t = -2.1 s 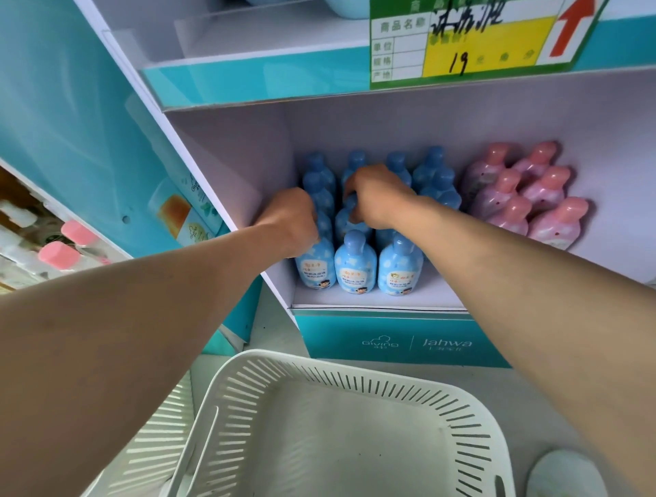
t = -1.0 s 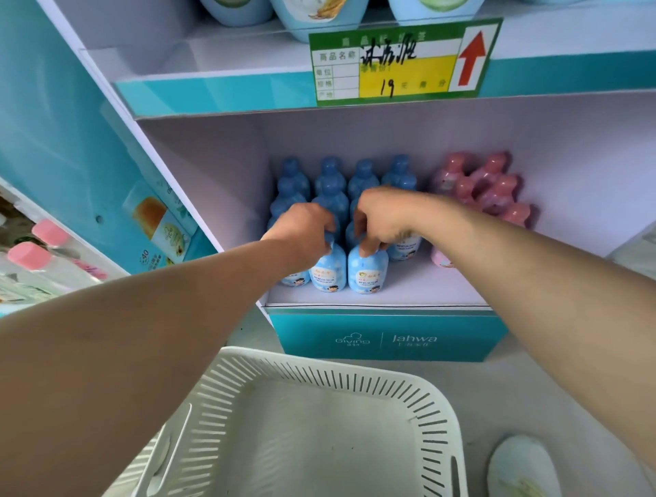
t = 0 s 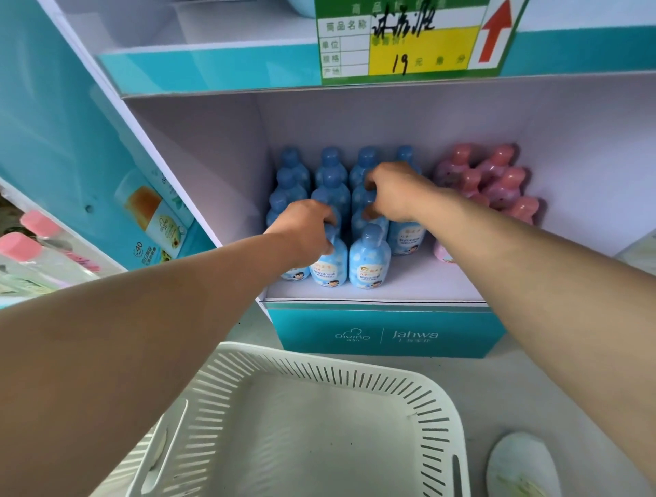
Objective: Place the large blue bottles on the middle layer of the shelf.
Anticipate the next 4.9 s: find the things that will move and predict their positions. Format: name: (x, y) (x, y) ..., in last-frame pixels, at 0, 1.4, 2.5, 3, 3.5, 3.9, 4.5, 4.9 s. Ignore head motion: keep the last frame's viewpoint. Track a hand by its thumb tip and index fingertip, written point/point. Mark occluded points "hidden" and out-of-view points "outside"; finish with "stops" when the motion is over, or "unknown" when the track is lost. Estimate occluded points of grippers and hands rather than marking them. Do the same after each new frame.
left hand: (329, 243)/(335, 222) (375, 199)/(377, 175) (473, 225)/(466, 198) (473, 226)/(459, 213) (468, 212)/(455, 206) (472, 227)/(454, 204) (353, 268)/(356, 254) (314, 252)/(305, 212)
right hand: (361, 216)/(369, 194) (407, 206)/(407, 189) (508, 195)/(502, 184) (532, 190)/(527, 173) (532, 190)/(519, 183) (530, 182)/(515, 172) (436, 222)/(430, 219) (366, 242)/(361, 209)

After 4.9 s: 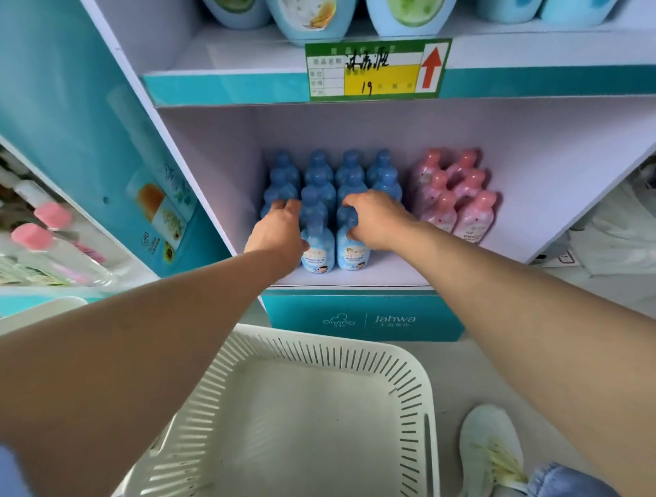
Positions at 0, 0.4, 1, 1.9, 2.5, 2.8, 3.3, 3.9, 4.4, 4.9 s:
left hand: (303, 241)/(296, 206) (307, 240)/(307, 219) (283, 266)/(290, 250) (326, 176)/(316, 173) (327, 175)/(302, 158) (315, 198)/(310, 188) (316, 201)/(314, 189) (359, 191)/(354, 175) (300, 184)/(306, 179) (274, 218)/(278, 209)
right hand: (349, 232)/(345, 204) (343, 218)/(346, 193) (369, 260)/(371, 240) (346, 177)/(350, 169) (343, 170)/(354, 161) (345, 203)/(348, 191) (340, 203)/(346, 192) (375, 197)/(387, 193) (360, 183)/(359, 177) (311, 223)/(310, 201)

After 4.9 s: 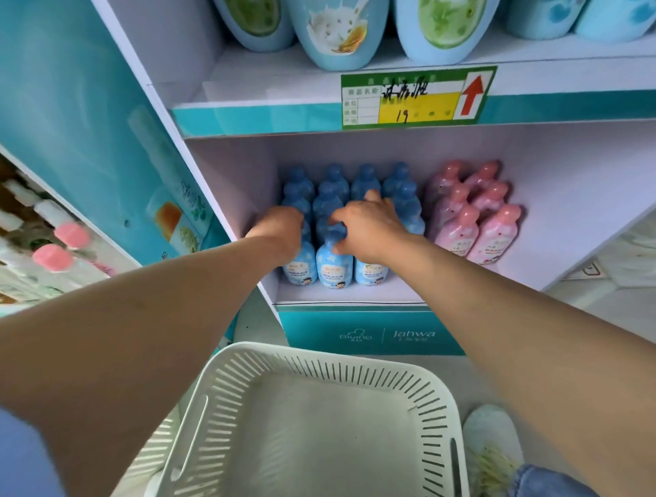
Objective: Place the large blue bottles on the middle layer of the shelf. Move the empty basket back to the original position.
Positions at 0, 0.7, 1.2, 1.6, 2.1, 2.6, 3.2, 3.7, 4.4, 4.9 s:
white slotted plastic basket: (323, 439) (323, 439) (323, 439) (323, 439) (323, 439) (323, 439) (323, 439) (335, 443) outside outside
left hand: (293, 236)/(295, 225) (289, 233)/(289, 226) (291, 235)/(292, 228) (296, 235)/(293, 213) (287, 252)/(296, 243) (288, 375)/(273, 312) (268, 446)/(257, 395) (242, 448)/(243, 420) outside unknown
right hand: (330, 242)/(329, 218) (333, 244)/(328, 236) (335, 238)/(328, 231) (325, 237)/(326, 218) (365, 217)/(365, 206) (402, 359)/(398, 304) (381, 404)/(379, 374) (447, 416)/(456, 382) (390, 311)/(390, 308) outside

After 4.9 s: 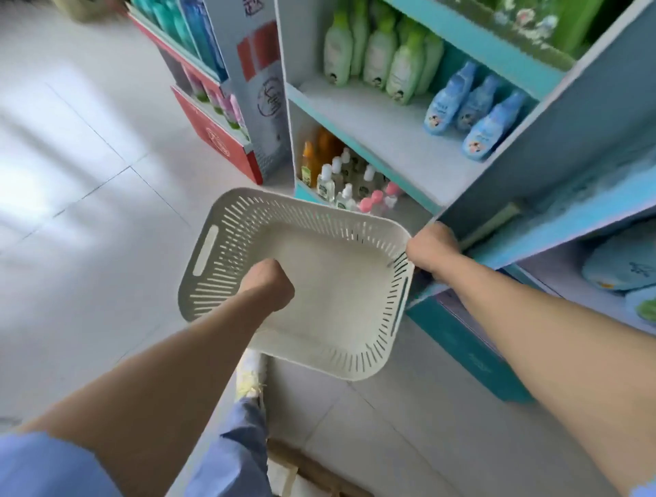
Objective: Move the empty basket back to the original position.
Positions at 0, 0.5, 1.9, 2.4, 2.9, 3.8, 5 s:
white slotted plastic basket: (302, 282) (281, 248) hidden hidden outside outside (79, 26)
left hand: (279, 290)/(275, 291) (222, 237)/(223, 238) unknown
right hand: (416, 242)/(421, 242) (347, 198)/(354, 194) unknown

